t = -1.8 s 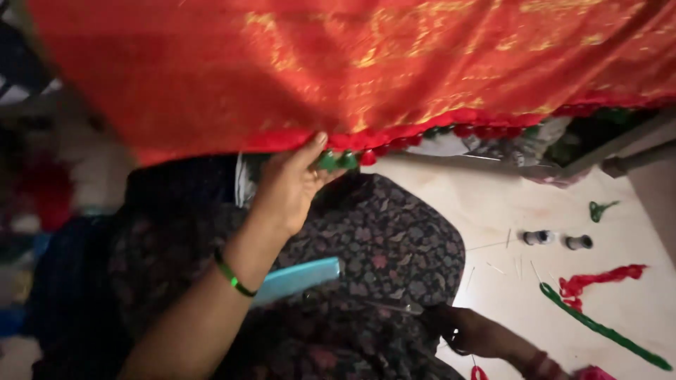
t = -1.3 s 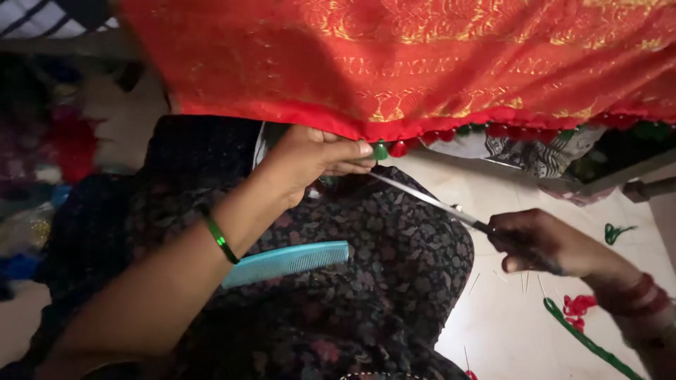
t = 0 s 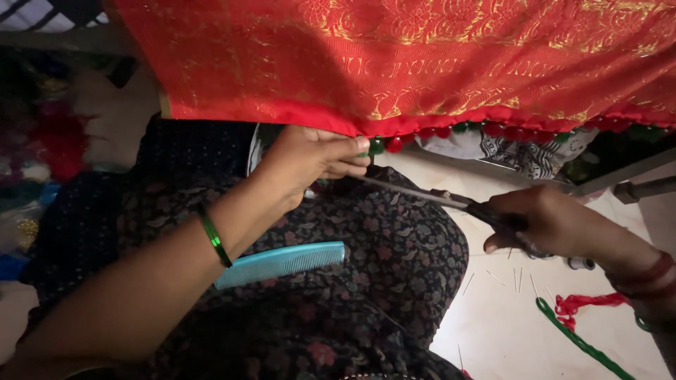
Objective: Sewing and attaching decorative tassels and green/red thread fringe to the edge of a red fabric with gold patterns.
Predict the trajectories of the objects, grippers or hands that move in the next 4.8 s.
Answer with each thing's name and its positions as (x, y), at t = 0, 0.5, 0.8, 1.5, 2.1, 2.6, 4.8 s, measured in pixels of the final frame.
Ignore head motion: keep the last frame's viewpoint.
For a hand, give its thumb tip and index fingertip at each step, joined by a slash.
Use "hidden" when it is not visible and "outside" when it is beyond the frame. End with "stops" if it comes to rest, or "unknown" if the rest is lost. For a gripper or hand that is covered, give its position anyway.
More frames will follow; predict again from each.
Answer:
red fabric with gold patterns: (364, 61) (378, 38) (378, 38) (388, 6) (388, 4) (381, 14) (422, 33)
black-handled scissors: (449, 199) (454, 195) (502, 181) (517, 150) (501, 125) (509, 128) (430, 234)
left hand: (360, 143)/(364, 145) (336, 130)/(354, 117) (357, 147)/(368, 146) (386, 101)/(394, 99) (386, 99)/(398, 92) (384, 103)/(393, 100) unknown
right hand: (484, 252)/(498, 231) (472, 246)/(475, 217) (495, 242)/(506, 216) (516, 228)/(534, 180) (507, 207)/(530, 158) (518, 209)/(545, 163) (426, 279)/(413, 259)

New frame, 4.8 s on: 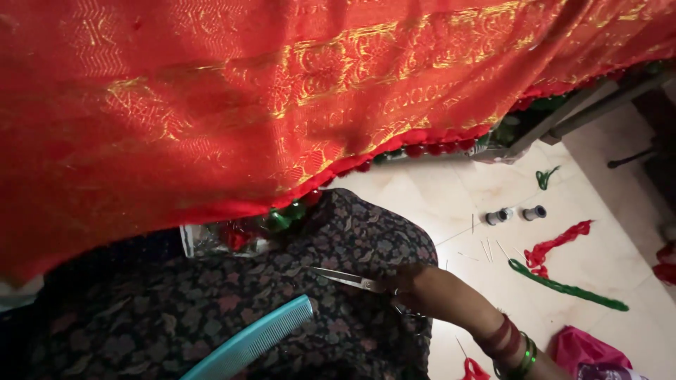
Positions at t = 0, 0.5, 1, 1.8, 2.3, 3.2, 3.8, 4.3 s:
red fabric with gold patterns: (275, 95) (275, 95) (275, 95) (275, 95) (275, 95) (275, 95) (279, 112) (294, 116)
black-handled scissors: (369, 284) (375, 285) (392, 287) stops
light blue comb: (251, 340) (251, 340) (267, 330) (260, 318) stops
right hand: (396, 305)/(378, 288) (393, 296)/(382, 281) (351, 294)/(343, 273) outside/(274, 364) (304, 349)/(295, 304) (310, 288)/(288, 275) (394, 233)/(382, 230) (469, 257)/(469, 257)

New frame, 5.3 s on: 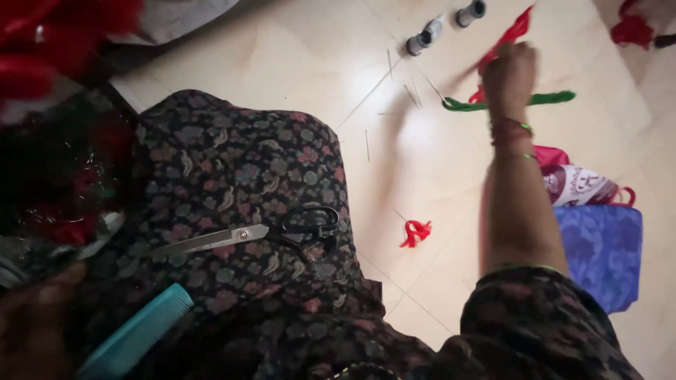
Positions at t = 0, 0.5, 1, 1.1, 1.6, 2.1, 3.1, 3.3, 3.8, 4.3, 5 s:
red fabric with gold patterns: (48, 32) (48, 32) (48, 32) (48, 32) (48, 32) (48, 32) (48, 32) (48, 32) outside outside outside
long red thread skein: (507, 44) (257, 206) (157, 232) (178, 227) (233, 201) stops
short red thread tassel: (415, 232) (415, 232) (417, 225) (417, 224) (419, 218) (283, 176) (93, 365) hidden hidden hidden outside
sewing needle: (399, 214) (399, 214) hidden hidden hidden hidden outside hidden hidden hidden hidden
right hand: (500, 63)/(495, 53) outside (333, 111)/(331, 112) (341, 123)/(341, 123) (412, 189)/(416, 177) (322, 171)/(317, 161) (141, 301)/(138, 295) (149, 249)/(145, 242) (108, 215)/(88, 204) (133, 246)/(99, 244) outside

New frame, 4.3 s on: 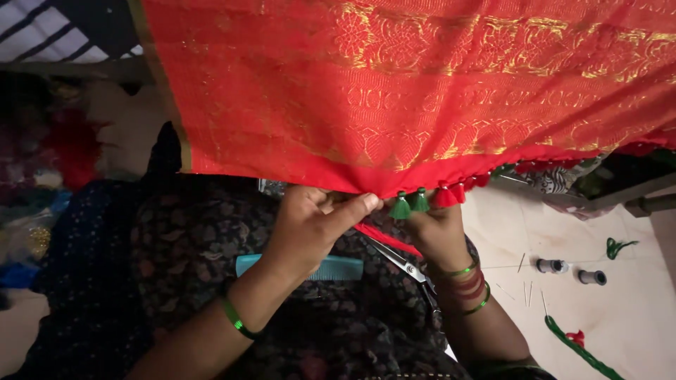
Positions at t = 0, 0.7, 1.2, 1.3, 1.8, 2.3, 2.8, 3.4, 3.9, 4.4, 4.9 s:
red fabric with gold patterns: (386, 84) (397, 78) (408, 80) (412, 79) (413, 84) (414, 84) (398, 77) (392, 73) (421, 71) (403, 79) (405, 78)
short red thread tassel: hidden (360, 235) (388, 210) (376, 214) (393, 206) (390, 209) (391, 179) (364, 204) (374, 216) (368, 212) (368, 208)
sewing needle: hidden hidden hidden hidden (415, 174) (420, 182) (434, 164) hidden hidden hidden hidden
left hand: (368, 201)/(377, 184) (369, 200)/(380, 205) (379, 189)/(390, 190) (372, 186)/(382, 195) (389, 185)/(402, 199) (382, 186)/(398, 193) (381, 176)/(394, 167) (361, 191)/(376, 199) (373, 188)/(377, 178) (369, 190)/(366, 180) (378, 188)/(382, 178)
right hand: (400, 209)/(394, 195) (381, 217)/(385, 197) (417, 208)/(423, 203) (408, 210)/(411, 204) (447, 177)/(452, 183) (452, 166)/(455, 167) (472, 157)/(482, 155) (383, 263)/(382, 228) (384, 188)/(375, 189) (380, 179)/(364, 183) (484, 205)/(478, 188)

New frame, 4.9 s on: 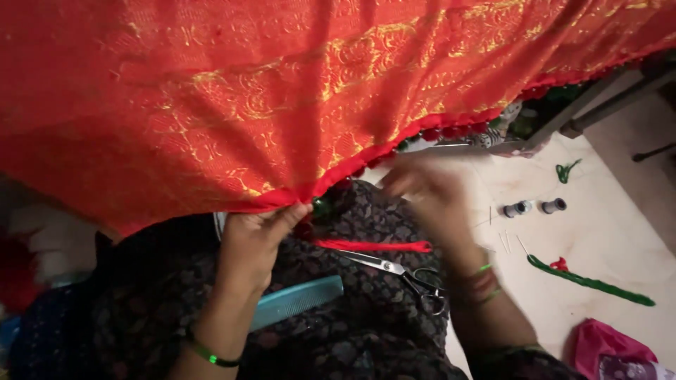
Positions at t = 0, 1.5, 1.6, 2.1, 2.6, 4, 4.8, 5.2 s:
red fabric with gold patterns: (306, 90) (303, 86) (299, 86) (301, 92) (280, 107) (324, 73) (288, 97) (313, 71)
short red thread tassel: (304, 226) (307, 214) (310, 215) (309, 212) (308, 209) hidden hidden hidden
left hand: (302, 206)/(303, 195) (290, 200)/(298, 200) (295, 203)/(304, 205) (300, 208)/(309, 206) (292, 196)/(307, 200) (290, 208)/(288, 200) (298, 212)/(299, 211) (298, 211)/(289, 207)
right hand: (400, 187)/(391, 173) (514, 224)/(501, 234) (429, 231)/(426, 236) (321, 266)/(300, 234) (352, 258)/(346, 221) (280, 193)/(260, 182) (340, 219)/(309, 221) (296, 183)/(289, 182)

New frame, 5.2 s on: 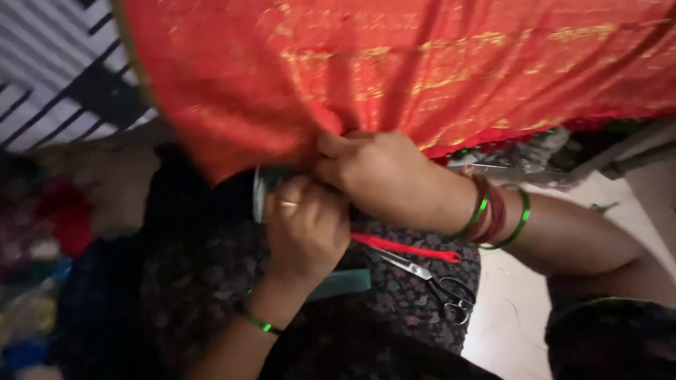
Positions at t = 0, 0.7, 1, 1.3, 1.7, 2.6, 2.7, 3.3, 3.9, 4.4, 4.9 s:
red fabric with gold patterns: (380, 69) (378, 76) (375, 75) (384, 73) (379, 81) (379, 81) (378, 82) (369, 82) (372, 90) (367, 97) (354, 101)
sewing needle: hidden hidden hidden hidden hidden (339, 187) (337, 184) hidden hidden hidden (355, 195)
left hand: (344, 199)/(336, 193) (338, 198)/(336, 194) (332, 200)/(330, 197) (322, 201)/(312, 202) (339, 192)/(337, 189) (336, 195)/(328, 187) (332, 190)/(325, 184) (345, 204)/(346, 195) (336, 202)/(335, 200) (343, 220)/(347, 210) (356, 222)/(353, 211)
right hand: (345, 172)/(340, 170) (364, 202)/(360, 194) (368, 218)/(353, 204) (327, 195)/(318, 187) (357, 190)/(357, 182) (353, 187)/(350, 190) (353, 188)/(350, 190) (371, 204)/(364, 196) (359, 215)/(348, 191) (369, 184)/(363, 180) (365, 202)/(365, 199)

